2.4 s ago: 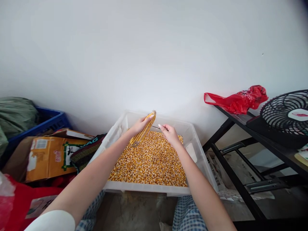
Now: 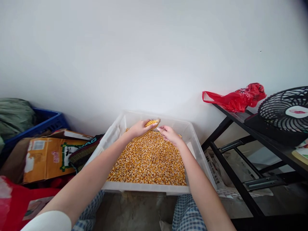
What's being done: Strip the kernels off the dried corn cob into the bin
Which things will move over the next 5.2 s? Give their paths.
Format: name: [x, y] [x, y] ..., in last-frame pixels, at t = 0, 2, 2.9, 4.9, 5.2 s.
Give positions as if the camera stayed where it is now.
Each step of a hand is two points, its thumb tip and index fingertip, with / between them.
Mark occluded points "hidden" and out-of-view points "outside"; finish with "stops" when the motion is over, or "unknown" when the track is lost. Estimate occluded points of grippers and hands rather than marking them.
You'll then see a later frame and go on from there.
dried yellow corn cob: [149, 125] [148, 133] [147, 133] hidden [148, 134]
green-handled screwdriver: [160, 130] [165, 124] [164, 125] [168, 124] [168, 123]
right hand: [158, 128]/[159, 130] [167, 121]/[165, 124] [169, 121]/[166, 124] [175, 119]/[170, 124] [173, 120]/[169, 123]

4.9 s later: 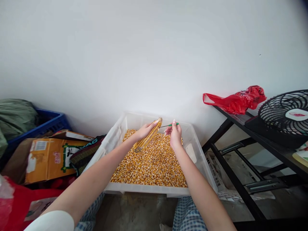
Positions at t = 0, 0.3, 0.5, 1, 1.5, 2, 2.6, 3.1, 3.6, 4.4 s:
right hand: [177, 121]/[171, 125] [174, 122]/[170, 124] [171, 122]/[168, 125] [170, 121]/[167, 127] [178, 120]/[173, 123] [175, 121]/[172, 124] [172, 120]/[169, 127] [175, 121]/[171, 124] [172, 121]/[169, 126] [172, 120]/[171, 127]

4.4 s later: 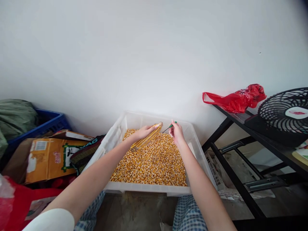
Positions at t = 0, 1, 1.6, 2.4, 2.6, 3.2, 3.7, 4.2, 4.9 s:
dried yellow corn cob: [148, 137] [151, 138] [152, 139] [151, 140] [150, 139] [152, 137] [153, 134] [152, 143] [151, 140]
green-handled screwdriver: [169, 127] [168, 126] [168, 127] [167, 127] [167, 127] [169, 124] [159, 146] hidden hidden
left hand: [157, 127]/[159, 128] [163, 135]/[165, 130] [163, 136]/[164, 132] [162, 135]/[165, 132] [162, 135]/[164, 132] [156, 121]/[162, 130] [149, 118]/[155, 122] [152, 120]/[154, 125] [148, 118]/[153, 125]
right hand: [172, 120]/[170, 126] [162, 124]/[163, 125] [161, 126]/[162, 126] [160, 128]/[162, 126] [161, 126]/[163, 127] [165, 122]/[162, 124] [158, 125]/[152, 129] [154, 129]/[149, 128] [152, 129]/[147, 129]

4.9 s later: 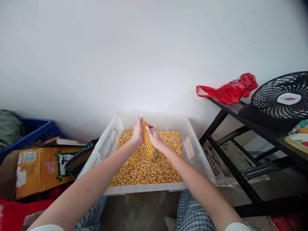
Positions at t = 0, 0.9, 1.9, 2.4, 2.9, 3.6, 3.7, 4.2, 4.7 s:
dried yellow corn cob: [148, 139] [145, 136] [142, 133] [139, 132] [137, 130] stops
right hand: [147, 128]/[143, 128] [148, 127]/[142, 126] [146, 130]/[140, 127] [144, 131]/[140, 126] [142, 135]/[139, 126] [143, 135]/[141, 127] [144, 134]/[141, 127] [144, 140]/[141, 127] [140, 142]/[137, 129]

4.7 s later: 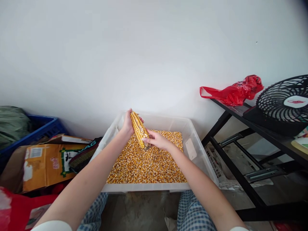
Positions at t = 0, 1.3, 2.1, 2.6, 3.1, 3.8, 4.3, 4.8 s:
dried yellow corn cob: [140, 130] [147, 133] [151, 132] [152, 133] [147, 139] stops
left hand: [131, 109]/[138, 114] [155, 118]/[153, 124] [157, 124]/[154, 131] [157, 127]/[153, 133] [151, 118]/[152, 123] [146, 115]/[149, 122] stops
right hand: [143, 141]/[140, 129] [156, 126]/[153, 129] [155, 129]/[155, 131] [152, 127]/[152, 130] [152, 126]/[148, 125] [152, 126]/[147, 124] [151, 134]/[147, 124] [151, 131]/[147, 127]

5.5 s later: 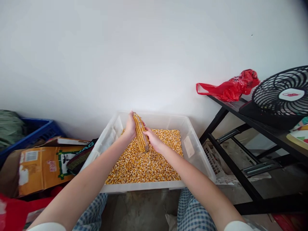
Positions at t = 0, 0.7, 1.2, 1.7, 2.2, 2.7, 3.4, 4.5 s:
dried yellow corn cob: [141, 133] [144, 137] [144, 136] [145, 136] [143, 136] [143, 134] [144, 134] [157, 125]
left hand: [133, 111]/[141, 118] [143, 116]/[147, 123] [137, 114]/[143, 120] stops
right hand: [144, 134]/[140, 128] [148, 133]/[143, 131] [144, 129]/[141, 125] [145, 127]/[141, 123] [144, 129]/[143, 122] [149, 124]/[141, 123] [146, 126]/[141, 122] [162, 118]/[158, 119]

